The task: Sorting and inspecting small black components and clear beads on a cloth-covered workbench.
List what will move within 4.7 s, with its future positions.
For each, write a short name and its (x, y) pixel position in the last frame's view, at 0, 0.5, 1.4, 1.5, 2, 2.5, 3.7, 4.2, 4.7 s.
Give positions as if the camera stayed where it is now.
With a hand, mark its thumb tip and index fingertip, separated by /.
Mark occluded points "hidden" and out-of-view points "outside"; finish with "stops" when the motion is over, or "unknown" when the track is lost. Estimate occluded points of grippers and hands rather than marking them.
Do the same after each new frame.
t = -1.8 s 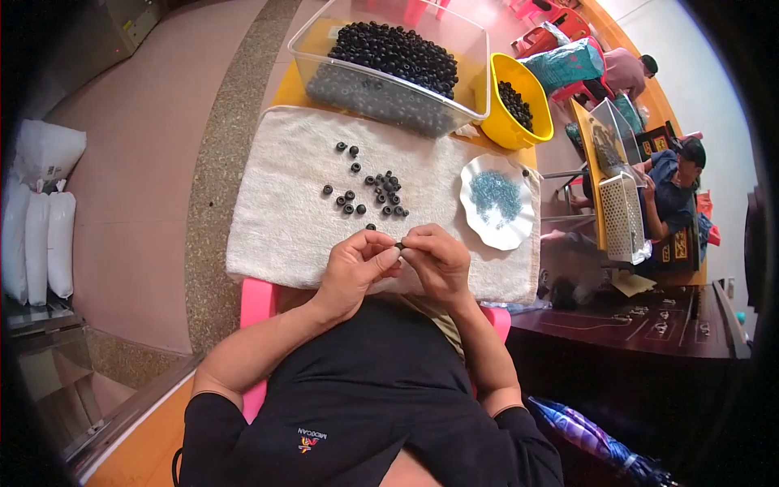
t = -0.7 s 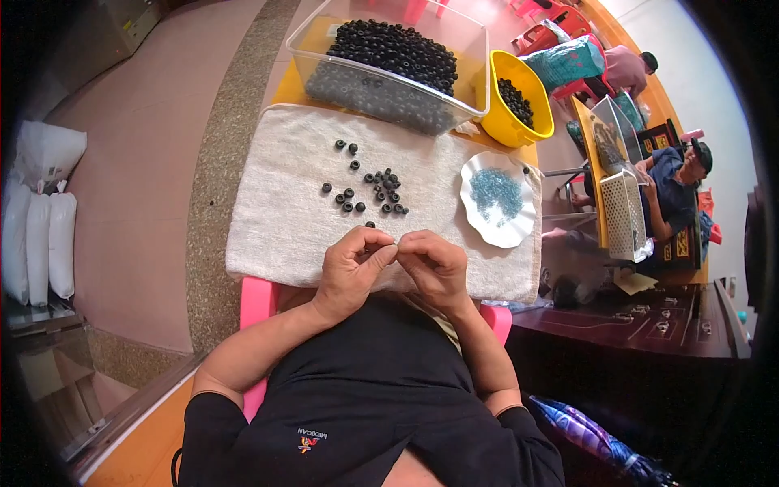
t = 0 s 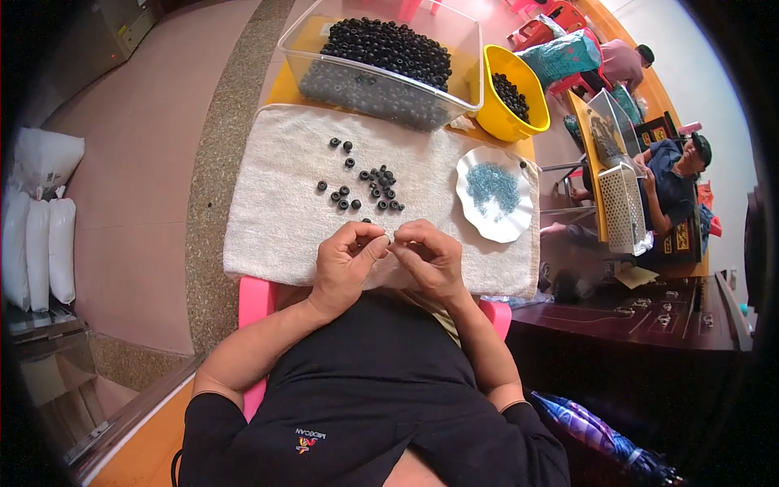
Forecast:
left hand: (383, 241)/(382, 235) (384, 241)/(383, 236) (383, 241)/(381, 236) (383, 242)/(381, 237) (378, 237)/(376, 231) (382, 242)/(384, 235) (391, 262)/(389, 252) stops
right hand: (397, 250)/(396, 243) (394, 251)/(393, 243) (393, 247)/(393, 238) (392, 247)/(393, 238) (410, 215)/(412, 207) (437, 208)/(435, 198) (490, 215)/(490, 208) (499, 212)/(495, 202) (442, 228)/(431, 214)

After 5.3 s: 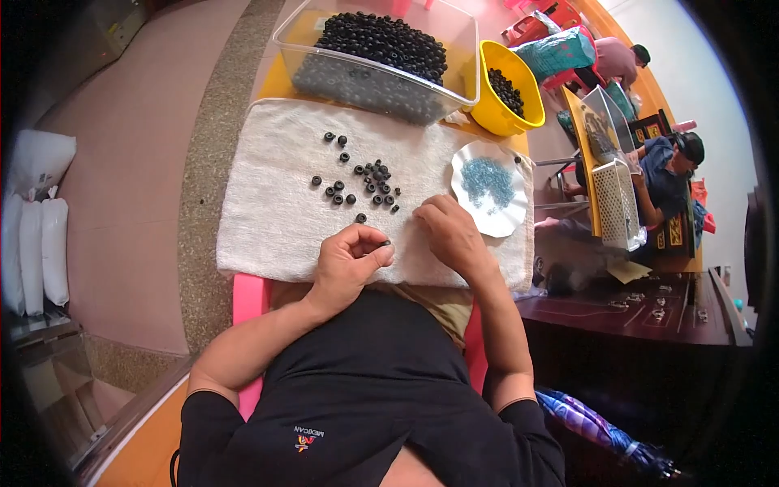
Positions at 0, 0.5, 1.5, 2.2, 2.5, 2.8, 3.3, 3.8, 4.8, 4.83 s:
black round bead: (387, 242) (395, 245) (406, 263) (401, 259) (401, 260) (403, 268) (404, 262) (402, 259) stops
left hand: (388, 251)/(385, 242) (389, 251)/(390, 241) (400, 270)/(404, 256) (399, 266)/(400, 255) (399, 268)/(400, 258) (402, 275)/(404, 265) (401, 270)/(403, 260) (401, 268)/(401, 259) stops
right hand: (427, 223)/(422, 218) (401, 244)/(398, 247) (500, 241)/(507, 238) (532, 248)/(526, 252) (530, 249)/(523, 256) (534, 248)/(532, 249) (420, 205)/(413, 194) (404, 193)/(400, 187) (409, 197)/(409, 191) (409, 198)/(410, 192)

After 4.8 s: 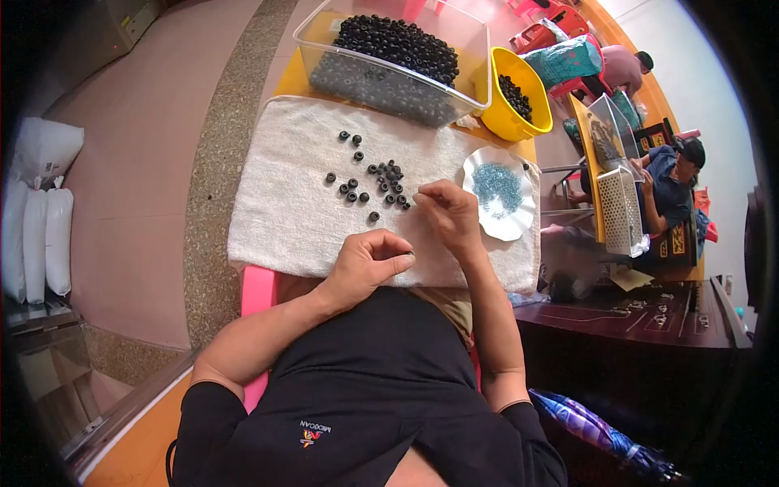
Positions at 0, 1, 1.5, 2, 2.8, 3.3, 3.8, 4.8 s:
black round bead: (411, 253) (409, 250) (409, 251) (406, 243) (404, 242) (403, 237) (405, 242) (406, 244)
left hand: (410, 262)/(409, 254) (407, 259)/(407, 249) (406, 258)/(406, 250) (403, 250)/(402, 242) (400, 248)/(401, 240) (397, 243)/(395, 234) (398, 246)/(395, 237) (400, 248)/(399, 244)
right hand: (420, 198)/(421, 193) (427, 216)/(415, 203) (422, 217)/(416, 211) (426, 246)/(424, 238) (412, 250)/(409, 241) (410, 249)/(417, 232) (403, 251)/(415, 231) (405, 254)/(415, 231)

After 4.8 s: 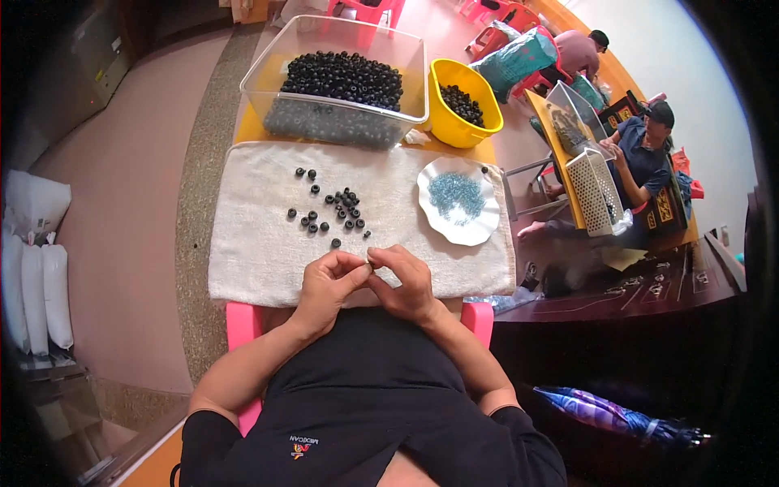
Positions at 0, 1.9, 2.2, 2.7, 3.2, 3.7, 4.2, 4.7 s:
black round bead: (354, 213) (354, 213) (354, 213) (355, 215) (357, 226) (360, 237) (362, 250) (365, 259)
left hand: (364, 268)/(363, 265) (367, 272)/(367, 271) (372, 276)/(373, 274) (375, 277)/(376, 275) (373, 275)/(373, 273) (360, 260)/(363, 257) (357, 258)/(359, 252) (363, 267)/(363, 259)
right hand: (370, 273)/(373, 250) (416, 141)/(416, 134) (368, 201)/(366, 190) (368, 220)/(363, 212) (368, 227)/(363, 217) (375, 244)/(366, 231) (368, 260)/(368, 250) (370, 267)/(372, 260)

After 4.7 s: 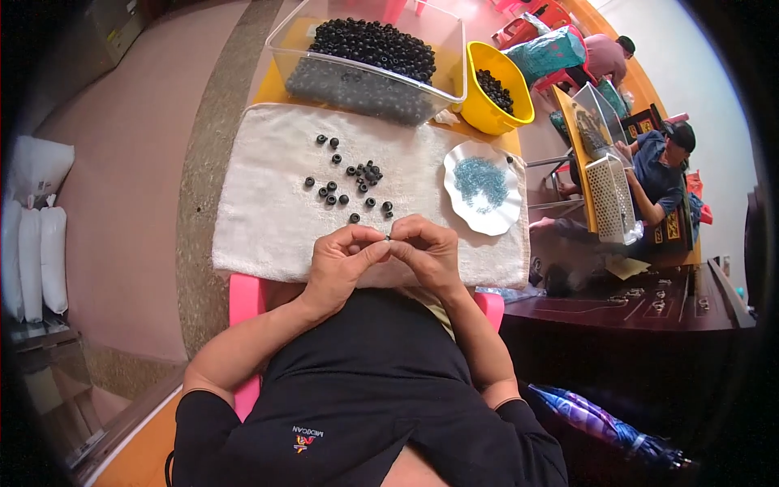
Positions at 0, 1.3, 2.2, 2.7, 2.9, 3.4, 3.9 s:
right hand: (390, 247)/(393, 241) (398, 255)/(398, 248) (403, 189)/(401, 183) (486, 208)/(486, 200) (482, 210)/(481, 201) stops

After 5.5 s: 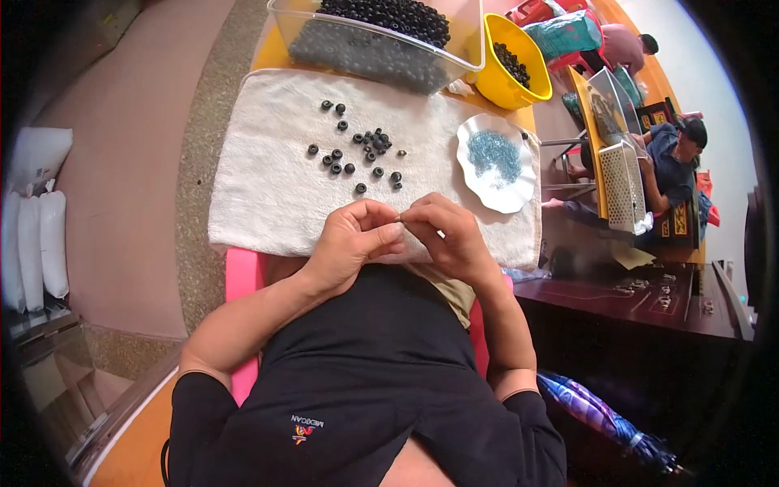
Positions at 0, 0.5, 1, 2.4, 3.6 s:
right hand: (412, 226)/(408, 218) (412, 233)/(413, 233) (405, 231)/(402, 217) (414, 162)/(409, 154) (418, 179)/(414, 171)

